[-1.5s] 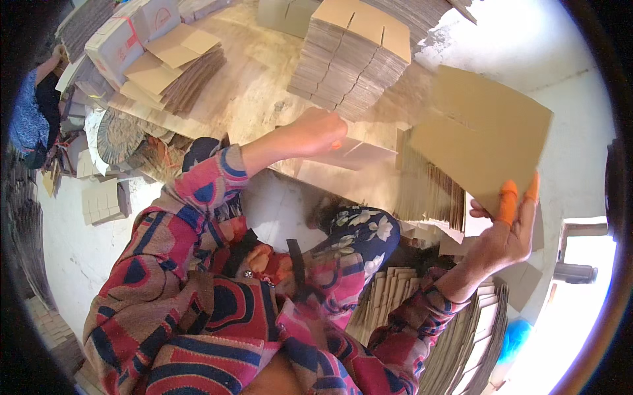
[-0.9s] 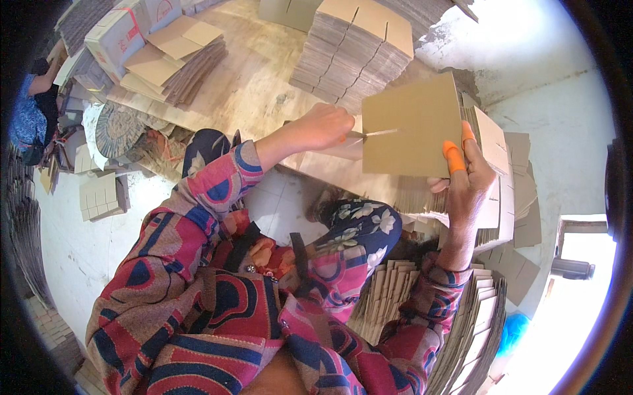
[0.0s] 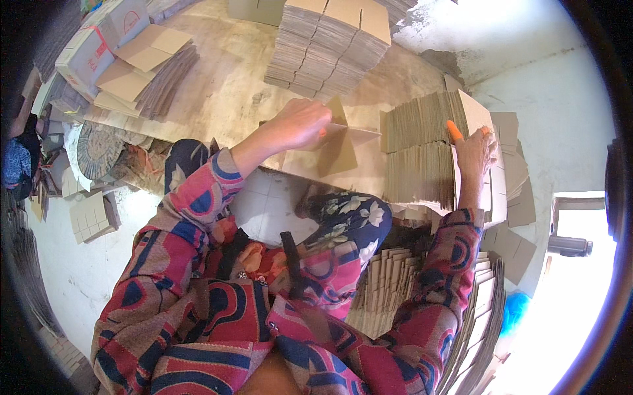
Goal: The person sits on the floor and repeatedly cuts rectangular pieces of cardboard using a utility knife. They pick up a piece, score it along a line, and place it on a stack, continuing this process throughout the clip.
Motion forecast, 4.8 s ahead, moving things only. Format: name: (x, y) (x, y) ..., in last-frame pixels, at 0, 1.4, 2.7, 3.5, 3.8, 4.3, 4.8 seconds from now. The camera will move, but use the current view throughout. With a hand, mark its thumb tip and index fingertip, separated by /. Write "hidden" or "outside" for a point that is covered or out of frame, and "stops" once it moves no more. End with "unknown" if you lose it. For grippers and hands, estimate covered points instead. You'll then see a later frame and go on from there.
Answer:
long two-slot cardboard strip: (324, 138) (285, 140) (311, 132) (287, 147) (119, 60) (138, 66) (147, 58)
square one-slot cardboard piece: (337, 138) (326, 167) (331, 129) (308, 149) (171, 16) (156, 43) (163, 42)
square one-slot cardboard piece: (476, 118) (349, 103) (302, 149) (269, 143) (93, 86) (116, 82) (120, 81)
left hand: (315, 130)/(317, 126) (289, 126)/(283, 123) (308, 127)/(320, 103) (292, 142)/(290, 131) (184, 71)/(181, 45) (172, 78)/(175, 67) (163, 61)/(152, 57)
right hand: (459, 129)/(484, 130) (413, 128)/(418, 105) (339, 141)/(359, 131) (336, 144)/(339, 122) (373, 159)/(380, 138) (427, 165)/(433, 149) (461, 141)/(482, 142)

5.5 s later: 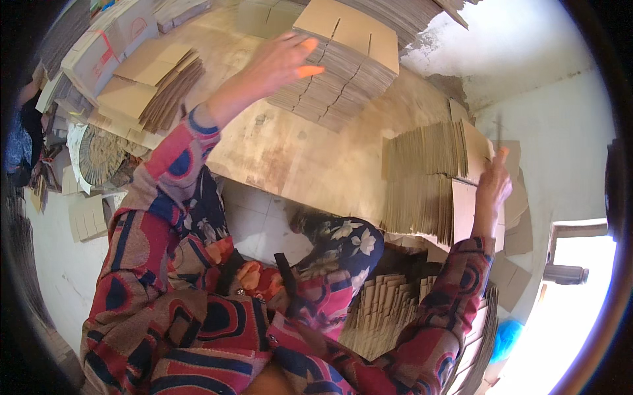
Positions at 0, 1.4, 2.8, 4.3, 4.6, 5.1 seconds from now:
long two-slot cardboard strip: (350, 32) (321, 157) (302, 158) (306, 163) (308, 161) (315, 163)
square one-slot cardboard piece: (498, 138) (481, 148) (343, 134) (349, 139) (351, 141) (339, 165)
left hand: (317, 68)/(313, 45) (314, 146)/(312, 135) (316, 148)/(305, 137) (321, 151)/(318, 141) (319, 149)/(316, 141) (314, 152)/(319, 146)
right hand: (494, 162)/(501, 152) (504, 209)/(519, 193) (368, 144)/(373, 123) (369, 153)/(381, 120) (373, 157)/(385, 126) (377, 168)/(385, 155)

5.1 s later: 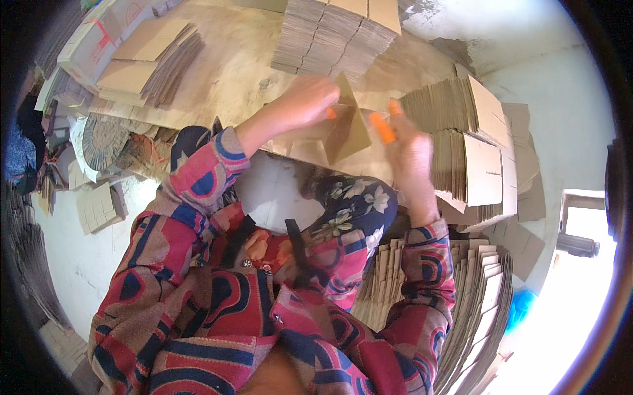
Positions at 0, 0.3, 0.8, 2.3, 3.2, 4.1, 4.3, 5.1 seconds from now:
long two-slot cardboard strip: (322, 120) (315, 117) (310, 119) (288, 113) (313, 134) (171, 54) (125, 44) (134, 60)
square one-slot cardboard piece: (347, 120) (339, 116) (336, 118) (328, 148) (334, 158) (214, 33) (149, 20) (146, 40)
square one-slot cardboard piece: (488, 111) (488, 111) (483, 103) (284, 103) (284, 137) (136, 82) (103, 74) (116, 82)
left hand: (321, 110)/(326, 103) (318, 110)/(320, 100) (300, 108)/(298, 78) (297, 110)/(293, 105) (304, 108)/(328, 88) (174, 89)/(176, 66) (144, 59)/(143, 46) (188, 58)/(175, 59)
right hand: (386, 123)/(394, 110) (464, 111)/(491, 114) (470, 117)/(480, 127) (338, 123)/(344, 91) (349, 128)/(345, 117) (364, 129)/(358, 106) (374, 132)/(365, 109) (469, 128)/(475, 136)

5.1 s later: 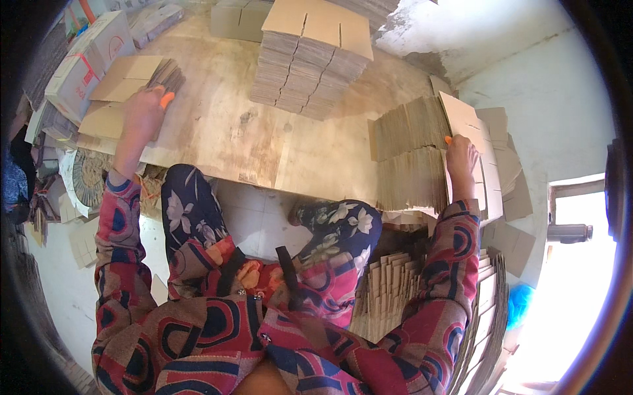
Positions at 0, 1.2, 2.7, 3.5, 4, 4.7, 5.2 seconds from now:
long two-slot cardboard strip: (319, 26) (323, 26) (294, 138) (301, 147) (301, 151) (295, 150) (286, 148)
square one-slot cardboard piece: (460, 118) (445, 104) (337, 120) (317, 151) (324, 150) (319, 153) (323, 178)
square one-slot cardboard piece: hidden hidden (457, 123) (457, 123) (460, 120) (469, 81) (336, 109)
left hand: (170, 95)/(158, 97) (311, 36)/(315, 29) (290, 133)/(289, 128) (302, 138)/(301, 127) (295, 145)/(282, 128) (273, 147)/(264, 123) (276, 141)/(272, 136)
right hand: (447, 139)/(454, 146) (455, 173)/(460, 163) (376, 130)/(383, 110) (338, 156)/(344, 138) (445, 134)/(458, 138) (484, 113)/(503, 98) (402, 135)/(400, 96)

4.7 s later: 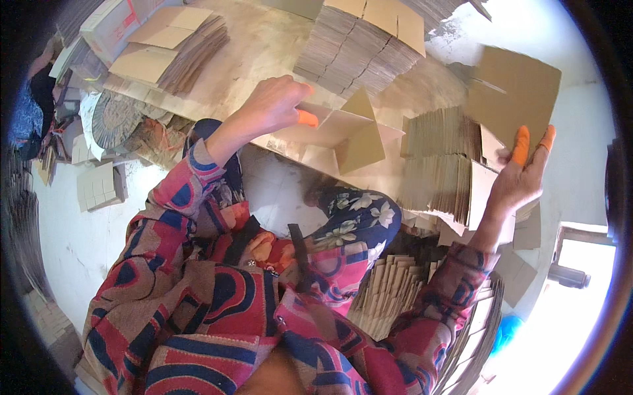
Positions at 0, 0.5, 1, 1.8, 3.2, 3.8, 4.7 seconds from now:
long two-slot cardboard strip: (331, 128) (317, 124) (315, 124) (310, 117) (334, 135) (304, 131) (150, 48)
square one-slot cardboard piece: (360, 133) (357, 159) (359, 158) (352, 153) (351, 154) (326, 138) (171, 29)
square one-slot cardboard piece: (512, 99) (387, 91) (373, 94) (338, 97) (320, 136) (279, 125) (125, 64)
left hand: (310, 120)/(305, 95) (313, 115)/(310, 110) (315, 114)/(311, 109) (314, 110)/(311, 107) (327, 123)/(343, 104) (313, 144)/(300, 139) (179, 52)/(179, 47)
right hand: (521, 133)/(541, 123) (446, 133)/(450, 95) (424, 121)/(434, 88) (380, 129)/(379, 81) (362, 138)/(363, 119) (361, 146)/(372, 128) (434, 196)/(445, 189)

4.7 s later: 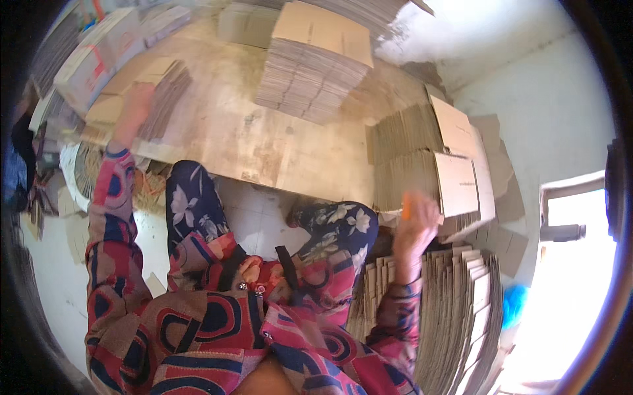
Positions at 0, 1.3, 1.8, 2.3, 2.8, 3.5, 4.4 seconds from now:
square one-slot cardboard piece: (105, 111) (123, 109) stops
long two-slot cardboard strip: (324, 32) (330, 36) (329, 31) (321, 138) (303, 145) (305, 147) (300, 151)
square one-slot cardboard piece: (452, 126) (455, 129) (465, 120) (486, 96) (422, 124) (384, 122) (361, 120)
square one-slot cardboard piece: hidden hidden (462, 126) (461, 136) (404, 167) (388, 183) (388, 183)
left hand: (153, 95)/(152, 90) (326, 60)/(321, 42) (324, 41)/(330, 33) (296, 148)/(301, 140) (287, 137)/(287, 137) (292, 138)/(292, 138) (302, 142)/(297, 139)
right hand: (406, 197)/(415, 189) (456, 142)/(467, 146) (469, 144)/(471, 141) (517, 133)/(525, 124) (457, 140)/(461, 131) (436, 137)/(440, 118) (407, 124)/(410, 107)

